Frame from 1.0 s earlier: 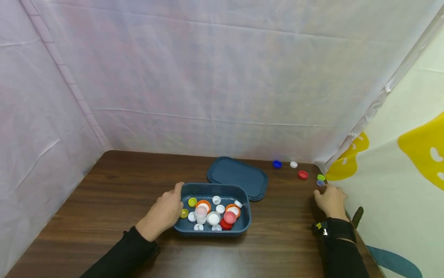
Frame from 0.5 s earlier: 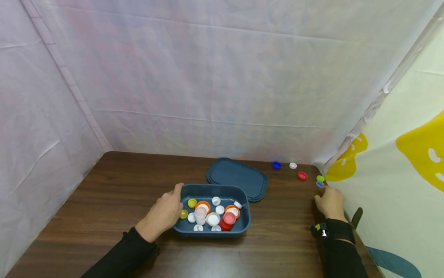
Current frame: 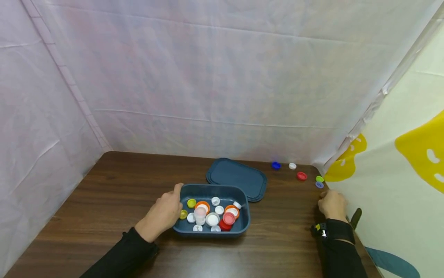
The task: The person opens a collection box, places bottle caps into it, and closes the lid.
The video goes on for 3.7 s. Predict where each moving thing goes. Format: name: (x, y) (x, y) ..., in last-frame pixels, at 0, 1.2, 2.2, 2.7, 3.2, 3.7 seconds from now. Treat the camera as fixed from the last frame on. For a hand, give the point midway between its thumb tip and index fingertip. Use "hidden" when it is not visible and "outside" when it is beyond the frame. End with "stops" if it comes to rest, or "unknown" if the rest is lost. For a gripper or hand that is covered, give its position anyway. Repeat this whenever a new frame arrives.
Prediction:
yellow-green bottle cap: hidden (278, 189) (231, 215) stops
right hand: (319, 198) (272, 189) (230, 206) (247, 190) (267, 177) unknown

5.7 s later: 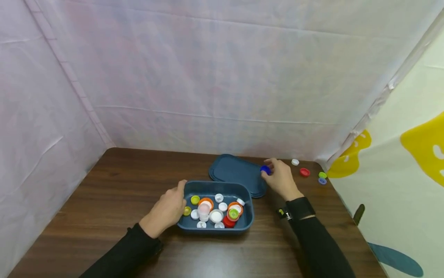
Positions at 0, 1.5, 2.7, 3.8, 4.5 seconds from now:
dark blue bottle cap: (266, 170) (228, 199) stops
white bottle cap: (295, 162) (295, 162) hidden (285, 170) (266, 170)
right hand: (261, 168) (240, 179) (287, 163) (280, 168) (258, 168)

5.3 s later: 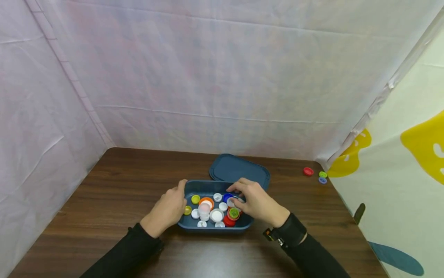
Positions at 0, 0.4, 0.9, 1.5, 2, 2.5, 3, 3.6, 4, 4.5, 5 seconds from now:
red bottle cap: (308, 171) (308, 171) (308, 171) hidden hidden (301, 171) (291, 168) (261, 179) (241, 192) (223, 205) (223, 205)
right hand: (228, 196) (232, 191) (256, 172) (291, 169) (299, 169) (297, 171) (285, 168) (254, 178) (233, 193) (227, 197) (236, 190)

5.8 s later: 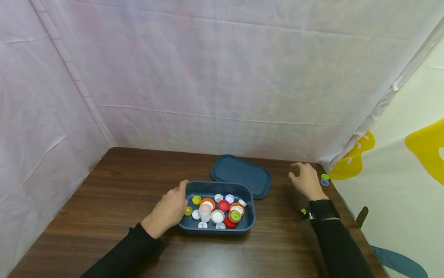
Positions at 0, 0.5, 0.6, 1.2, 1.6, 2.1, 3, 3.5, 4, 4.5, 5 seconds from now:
lavender-blue bottle cap: (325, 183) hidden hidden hidden hidden hidden (268, 178) (240, 191) (224, 205) stops
lime green bottle cap: (325, 177) (318, 177) (317, 177) (310, 176) (304, 177) stops
right hand: (289, 169) (314, 175) (315, 178) (308, 179) (304, 179) (298, 176) (262, 178) (233, 192) (231, 193) (239, 187) (259, 175)

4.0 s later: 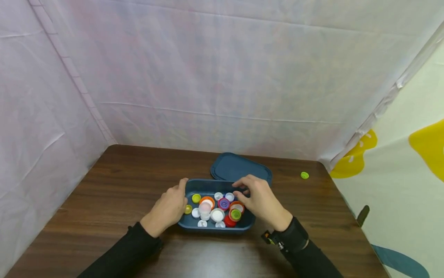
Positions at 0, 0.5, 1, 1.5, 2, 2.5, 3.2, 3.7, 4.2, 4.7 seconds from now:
lime green bottle cap: (305, 175) (305, 175) (305, 175) hidden hidden hidden (305, 177) (297, 175) (278, 174) (249, 187)
right hand: (231, 192) (240, 186) (260, 174) (285, 169) (294, 172) (301, 174) (301, 177) (291, 173) (271, 173) (243, 187)

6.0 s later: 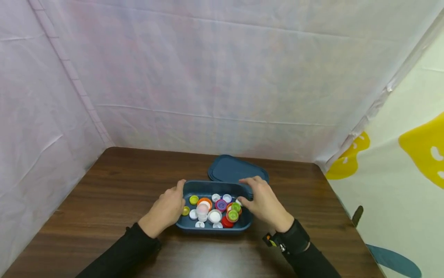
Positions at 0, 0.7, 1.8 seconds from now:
right hand: (237, 190) (243, 195) (249, 196)

